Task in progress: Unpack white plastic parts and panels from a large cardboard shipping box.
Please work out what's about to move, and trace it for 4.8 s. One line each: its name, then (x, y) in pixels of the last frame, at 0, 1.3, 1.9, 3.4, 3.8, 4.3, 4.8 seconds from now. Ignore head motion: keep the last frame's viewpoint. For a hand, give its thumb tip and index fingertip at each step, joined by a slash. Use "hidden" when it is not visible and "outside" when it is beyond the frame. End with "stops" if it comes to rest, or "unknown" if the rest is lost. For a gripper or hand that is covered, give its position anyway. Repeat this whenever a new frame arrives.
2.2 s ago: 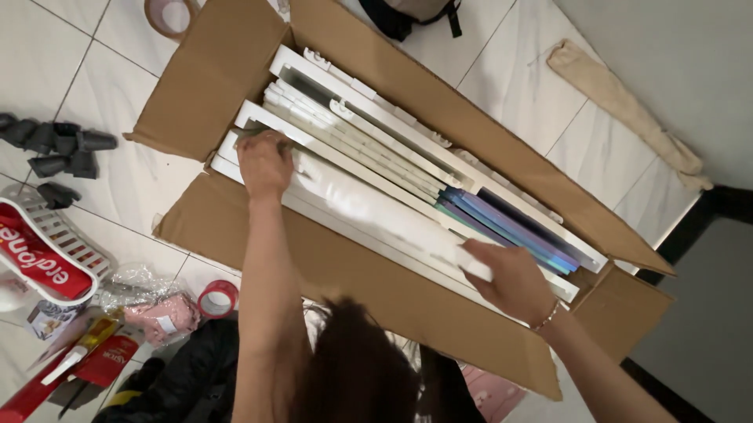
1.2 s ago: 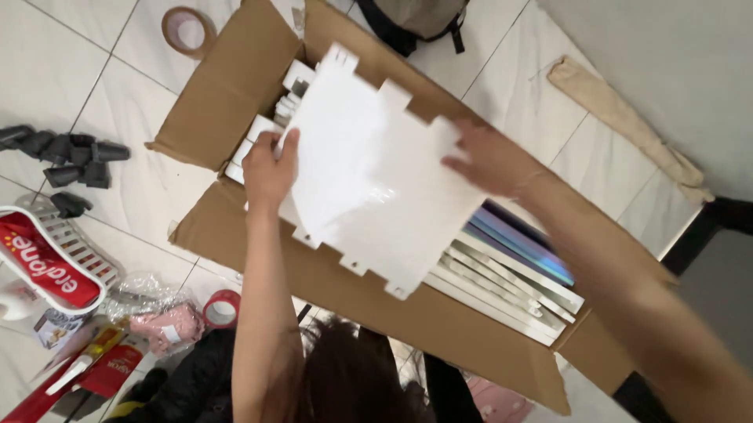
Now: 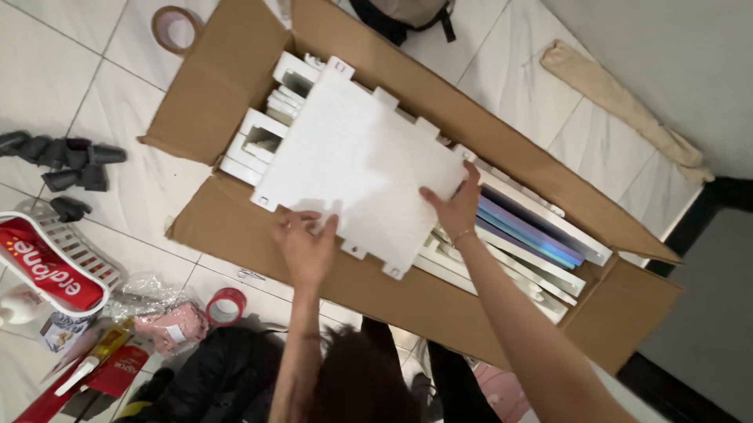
white plastic panel with tabs: (362, 168) (674, 310) (612, 272) (597, 261) (604, 257) (594, 248) (583, 260)
left hand: (330, 220)/(312, 214) (453, 275)/(449, 259) (490, 240)/(494, 203) (503, 243)/(505, 217) (488, 213)/(484, 215) (495, 226)/(491, 210) (486, 216)/(491, 198)
right hand: (420, 190)/(470, 163) (721, 352)/(745, 354) (643, 298)/(633, 283) (639, 286)/(630, 268) (640, 288)/(633, 269) (619, 269)/(614, 257) (626, 302)/(623, 283)

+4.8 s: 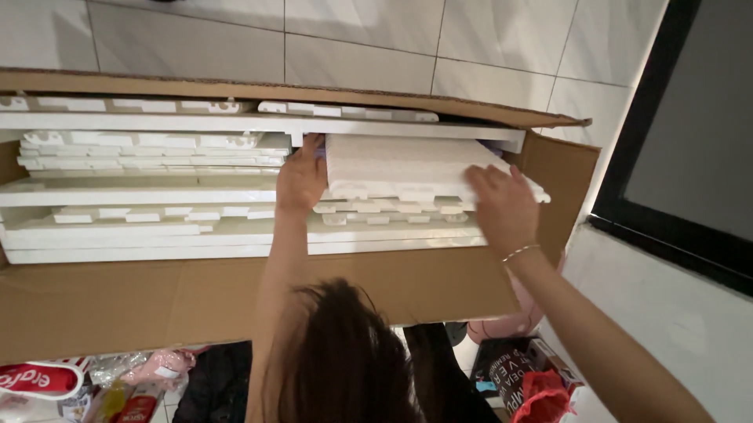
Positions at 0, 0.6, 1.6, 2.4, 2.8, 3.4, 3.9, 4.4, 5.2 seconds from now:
white plastic panel with tabs: (418, 168) (412, 134) (414, 139) (424, 179) (447, 175) (412, 205) (378, 222) (322, 263) (290, 276)
left hand: (319, 159)/(316, 135) (359, 166)/(317, 136) (344, 157)/(328, 146) (324, 201)/(310, 170) (379, 218)/(365, 190) (334, 275)/(296, 236) (297, 251)/(279, 242) (225, 302)/(221, 298) (191, 314)/(188, 298)
right hand: (485, 193)/(469, 174) (474, 142)/(461, 137) (508, 149)/(499, 148) (547, 205)/(539, 198) (559, 185)/(558, 179) (485, 261)/(484, 233) (455, 262)/(459, 237) (387, 159)/(357, 131) (380, 145)/(377, 134)

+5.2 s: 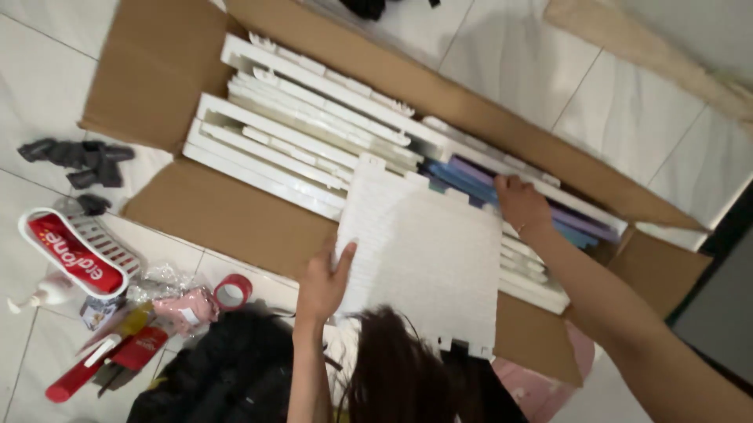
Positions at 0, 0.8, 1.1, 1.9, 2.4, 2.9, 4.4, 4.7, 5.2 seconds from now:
white plastic panel with tabs: (420, 256) (388, 144) (385, 144) (381, 127) (367, 78) (399, 79) stops
large cardboard box: (400, 182) (400, 182) (400, 182) (400, 182) (400, 182) (420, 145) (456, 136) (461, 149) (464, 171)
left hand: (354, 244)/(344, 233) (316, 148)/(293, 109) (316, 163)/(280, 106) (306, 176)/(282, 135) (271, 181)/(235, 147) (220, 100)/(159, 61) (339, 84)/(293, 16) (340, 87)/(290, 18) (344, 81)/(303, 5)
right hand: (510, 190)/(511, 180) (444, 167)/(485, 136) (440, 164)/(477, 136) (387, 100)/(385, 70) (372, 43)/(377, 9) (422, 6)/outside (616, 185)/(620, 183) (617, 145)/(674, 73) (670, 174)/(682, 148)

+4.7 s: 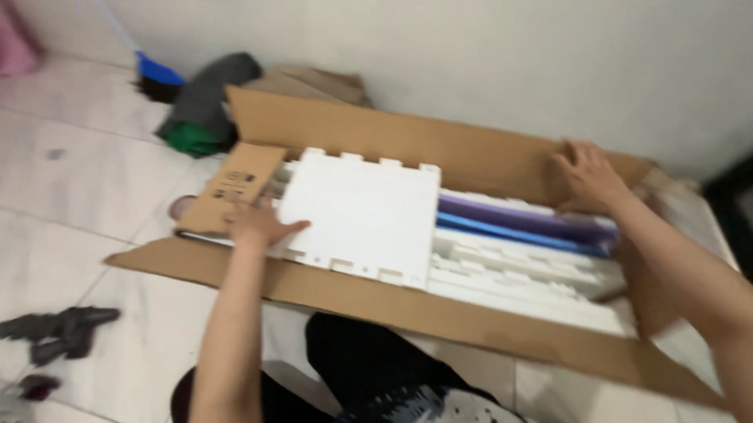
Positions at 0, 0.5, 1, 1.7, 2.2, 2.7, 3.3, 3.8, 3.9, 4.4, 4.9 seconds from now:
white plastic panel with tabs: (359, 217) (359, 217) (359, 217) (359, 217) (359, 217) (332, 218) (315, 177) (382, 141) (381, 149) (329, 195) (322, 231)
large cardboard box: (418, 235) (422, 242) (409, 237) (395, 248) (401, 251) (349, 255) stops
left hand: (308, 226)/(266, 190) (310, 220)/(275, 180) (305, 218)/(274, 198) (290, 277)/(264, 220) (293, 266)/(265, 221) (268, 286)/(218, 269) (265, 294)/(254, 290) (290, 296)/(253, 262) (292, 297)/(256, 269) (294, 298)/(261, 263) (297, 302)/(258, 271)
right hand: (557, 215)/(554, 153) (609, 210)/(599, 188) (582, 199)/(592, 191) (588, 229)/(612, 220) (545, 235)/(534, 203) (367, 279)/(352, 231) (344, 183)/(344, 166) (410, 136)/(409, 113) (417, 140)/(417, 125) (376, 193)/(396, 179) (377, 224)/(389, 207)

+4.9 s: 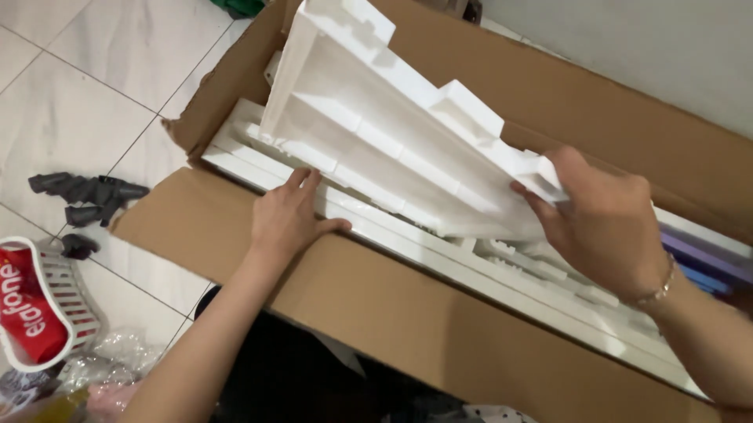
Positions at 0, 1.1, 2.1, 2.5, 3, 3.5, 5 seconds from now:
white plastic panel with tabs: (400, 143) (370, 165) (389, 133) (451, 171) (473, 210) (454, 190) (424, 213)
left hand: (348, 225)/(312, 170) (262, 162)/(271, 157) (285, 167)/(290, 144) (332, 211)/(316, 201) (334, 200)/(318, 199) (342, 201)/(340, 183) (359, 211)/(329, 202)
right hand: (513, 188)/(545, 169) (501, 222)/(503, 189) (503, 166)/(525, 146) (595, 249)/(631, 213) (612, 295)/(627, 278) (593, 275)/(620, 242) (508, 321)/(513, 317)

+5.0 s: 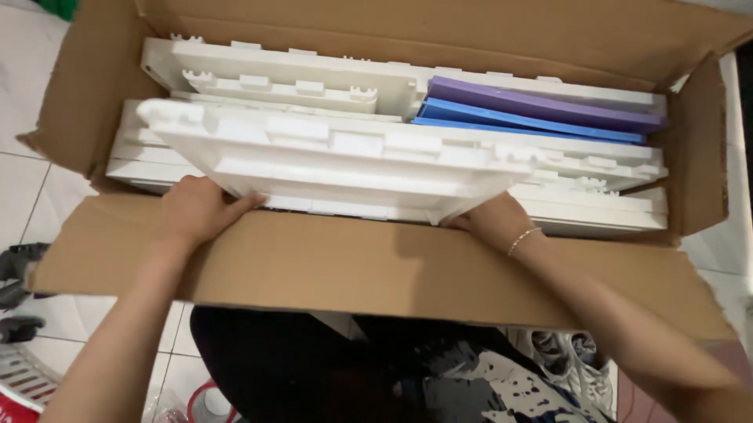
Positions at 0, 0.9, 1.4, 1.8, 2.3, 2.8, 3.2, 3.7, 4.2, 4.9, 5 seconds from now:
white plastic panel with tabs: (344, 167) (354, 191) (351, 180) (369, 202) (370, 230) (370, 236) (364, 247) (387, 251) (438, 256) (444, 247) (438, 245)
left hand: (256, 201)/(226, 207) (210, 172)/(238, 192) (207, 134)/(225, 149) (252, 162)/(248, 173) (288, 212)/(265, 217) (269, 222)/(255, 233) (278, 251)/(261, 242) (236, 265)/(246, 219) (249, 266)/(255, 216) (383, 247)/(385, 201) (376, 244)/(383, 201)
right hand: (446, 225)/(452, 219) (536, 166)/(469, 180) (540, 159)/(502, 167) (492, 202)/(487, 221) (469, 235)/(479, 253) (487, 265)/(478, 249) (464, 270)/(468, 249) (494, 263)/(469, 236) (524, 269)/(505, 252) (507, 267)/(500, 242) (503, 270)/(497, 239)

